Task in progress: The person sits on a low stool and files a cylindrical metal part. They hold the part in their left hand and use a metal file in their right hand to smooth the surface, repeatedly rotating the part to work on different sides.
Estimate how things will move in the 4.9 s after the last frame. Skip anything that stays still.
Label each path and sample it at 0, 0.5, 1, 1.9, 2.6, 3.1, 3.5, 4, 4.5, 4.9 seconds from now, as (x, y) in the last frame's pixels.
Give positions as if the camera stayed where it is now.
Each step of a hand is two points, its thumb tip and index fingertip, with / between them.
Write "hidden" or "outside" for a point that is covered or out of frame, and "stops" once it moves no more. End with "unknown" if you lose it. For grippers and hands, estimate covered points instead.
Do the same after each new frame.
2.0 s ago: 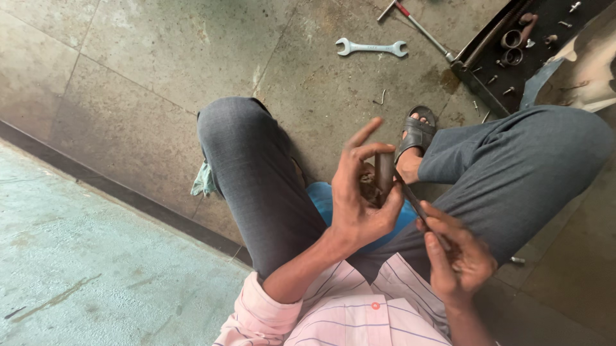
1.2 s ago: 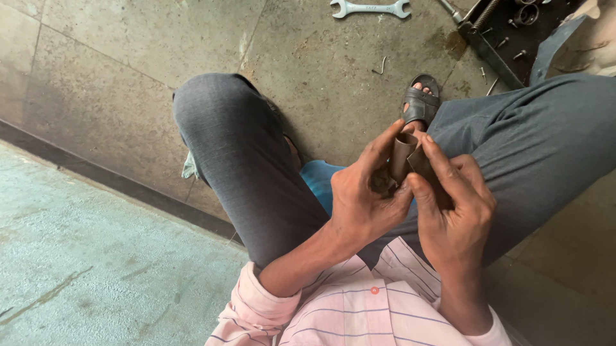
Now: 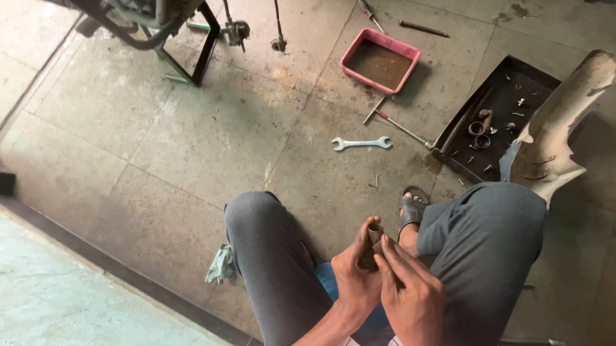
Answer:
rusty metal tube: (373, 242) (380, 242) (377, 241) (380, 244) (386, 236) (392, 239) (343, 245) (333, 243) (333, 242) (323, 237)
long flat metal file: (387, 258) (391, 256) (385, 251) (394, 249) (401, 222) (426, 252) (394, 283) (374, 274) (355, 273) hidden
small greasy metal fitting: (365, 260) (370, 260) (368, 258) (372, 260) (374, 255) (347, 269) (339, 261) (328, 251) (317, 240) (311, 244)
left hand: (391, 244)/(371, 215) (391, 248)/(376, 216) (391, 246)/(374, 217) (394, 250)/(375, 217) (396, 246)/(384, 215) (348, 239)/(361, 216) (312, 225)/(342, 215) (323, 217)/(323, 195) (328, 223)/(319, 201) (324, 225)/(312, 203)
right hand: (382, 251)/(388, 233) (384, 249)/(389, 230) (380, 250)/(385, 232) (387, 244)/(392, 225) (395, 234)/(399, 215) (425, 220)/(424, 223) (396, 254)/(379, 253) (366, 285)/(367, 256) (349, 274)/(354, 260) (343, 270)/(346, 257)

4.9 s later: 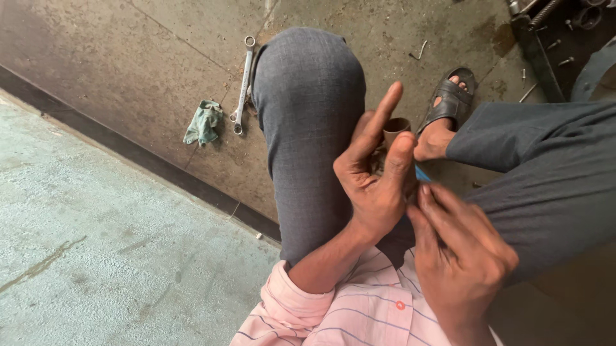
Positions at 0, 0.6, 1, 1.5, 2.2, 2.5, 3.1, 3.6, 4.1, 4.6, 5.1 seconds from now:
rusty metal tube: (400, 154) (403, 158) (406, 165) (412, 171) (413, 169) (414, 168) (405, 172) (386, 166) (378, 166) (375, 166) (388, 155)
long flat metal file: hidden hidden hidden hidden (444, 217) (428, 219) hidden hidden hidden hidden (433, 216)
left hand: (409, 137)/(392, 97) (403, 137)/(390, 96) (400, 130)/(393, 90) (404, 135)/(404, 90) (413, 135)/(406, 94) (416, 136)/(403, 96) (408, 137)/(398, 99) (387, 132)/(380, 97) (380, 135)/(370, 103) (378, 132)/(371, 98) (386, 122)/(381, 87)
right hand: (411, 201)/(424, 186) (408, 199)/(419, 182) (408, 202)/(419, 184) (414, 204)/(424, 187) (427, 215)/(443, 183) (419, 217)/(432, 194) (413, 213)/(422, 192) (398, 206)/(399, 183) (396, 205)/(395, 183) (390, 208)/(391, 179) (413, 207)/(421, 185)

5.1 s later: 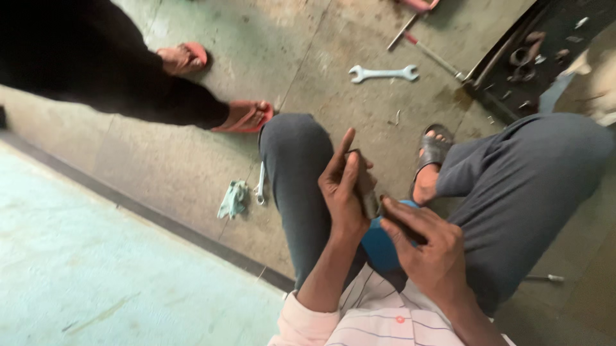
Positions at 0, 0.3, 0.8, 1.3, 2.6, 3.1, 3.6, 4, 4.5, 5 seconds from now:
rusty metal tube: (364, 185) (368, 185) (368, 188) (366, 183) (399, 190) (401, 190) (410, 188) (419, 193) (417, 202) (390, 179)
long flat metal file: (404, 227) (397, 224) (395, 235) (402, 212) hidden hidden (422, 249) (438, 226) (441, 220) (410, 207)
small greasy metal fitting: hidden hidden hidden hidden (375, 199) (348, 189) (368, 189) (389, 201) (389, 204) (366, 189)
left hand: (354, 159)/(350, 135) (365, 159)/(357, 134) (365, 163)/(359, 138) (354, 159)/(360, 135) (376, 187)/(385, 179) (352, 171)/(353, 158) (388, 196)/(383, 149) (426, 257)/(407, 152) (432, 261)/(415, 161) (376, 202)/(393, 151)
right hand: (386, 221)/(389, 203) (379, 215)/(385, 198) (378, 222)/(382, 206) (366, 217)/(381, 200) (397, 213)/(392, 192) (404, 212)/(397, 196) (435, 209)/(391, 202) (428, 222)/(405, 202) (442, 218)/(426, 201) (394, 211)/(407, 190)

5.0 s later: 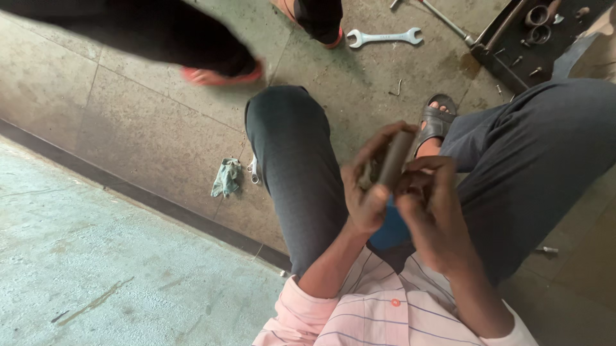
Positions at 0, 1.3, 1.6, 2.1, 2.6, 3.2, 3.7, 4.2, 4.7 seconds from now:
rusty metal tube: (394, 161) (366, 152) (367, 160) (367, 160) (371, 166) (343, 150) (355, 140) (358, 140) (362, 146)
long flat metal file: (416, 190) hidden hidden hidden (398, 173) (479, 169) (379, 237) (387, 208) (399, 223)
small greasy metal fitting: (368, 174) (348, 165) (350, 174) (352, 178) (350, 172) (355, 164) (371, 153) (357, 149) (343, 145)
left hand: (379, 188)/(397, 130) (365, 165)/(357, 122) (365, 174)/(354, 130) (368, 178)/(356, 134) (358, 173)/(363, 128) (317, 142)/(340, 103) (330, 144)/(347, 98) (336, 150)/(355, 101) (327, 142)/(364, 95)
right hand: (399, 196)/(413, 172) (384, 188)/(383, 173) (378, 188)/(377, 171) (384, 183)/(381, 167) (390, 188)/(389, 159) (449, 178)/(434, 149) (364, 202)/(365, 189) (376, 185)/(372, 169) (386, 184)/(377, 167)

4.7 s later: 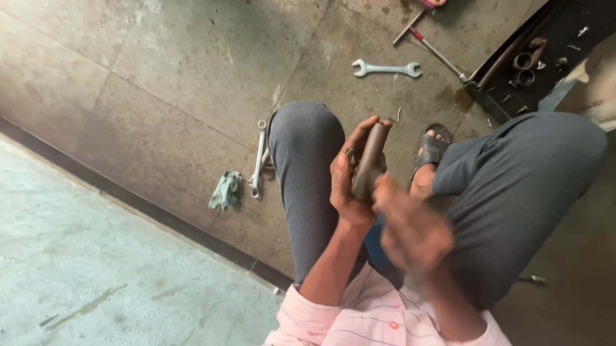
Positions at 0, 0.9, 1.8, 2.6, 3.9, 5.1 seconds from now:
rusty metal tube: (370, 161) (408, 186) (378, 174) (378, 177) (376, 183) (374, 182)
long flat metal file: (400, 235) (456, 179) (496, 159) (482, 128) (487, 144) (479, 174)
small greasy metal fitting: (351, 159) (367, 173) (352, 173) (361, 168) (352, 171) (355, 172)
left hand: (338, 154)/(374, 114) (379, 162)/(385, 127) (356, 177)/(380, 136) (362, 178)/(385, 143) (352, 178)/(365, 171) (341, 171)/(360, 177)
right hand: (390, 197)/(383, 181) (413, 195)/(409, 185) (480, 169)/(459, 142) (416, 149)/(439, 139) (423, 153)/(438, 149) (422, 170)/(439, 159)

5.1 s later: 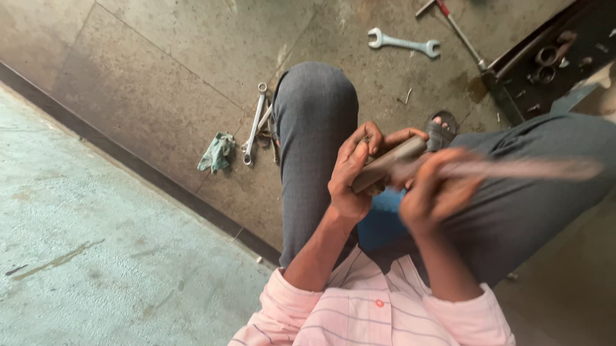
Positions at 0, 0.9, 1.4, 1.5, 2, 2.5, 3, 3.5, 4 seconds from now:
rusty metal tube: (388, 163) (393, 163) (395, 174) (392, 172) (390, 184) (394, 179) (395, 176) (394, 173) (397, 168)
long flat metal file: (496, 169) (476, 172) (455, 179) (467, 178) (468, 172) (477, 165) (496, 160) (471, 182) (513, 164)
small greasy metal fitting: (369, 151) (366, 148) (372, 167) (365, 166) (373, 172) (380, 165) (381, 158) (380, 155) (385, 149)
left hand: (355, 147)/(371, 157) (363, 158)/(381, 155) (361, 201)/(417, 136) (362, 199)/(409, 138) (379, 208)/(403, 144) (378, 190)/(403, 142) (370, 182)/(407, 143) (362, 169)/(406, 140) (368, 162)/(408, 139)
right hand: (435, 158)/(455, 148) (415, 175)/(427, 163) (404, 180)/(413, 172) (413, 173)/(424, 165) (413, 173)/(418, 170) (417, 165)/(418, 167) (426, 160)/(424, 168) (418, 168)/(418, 173) (438, 155)/(441, 161)

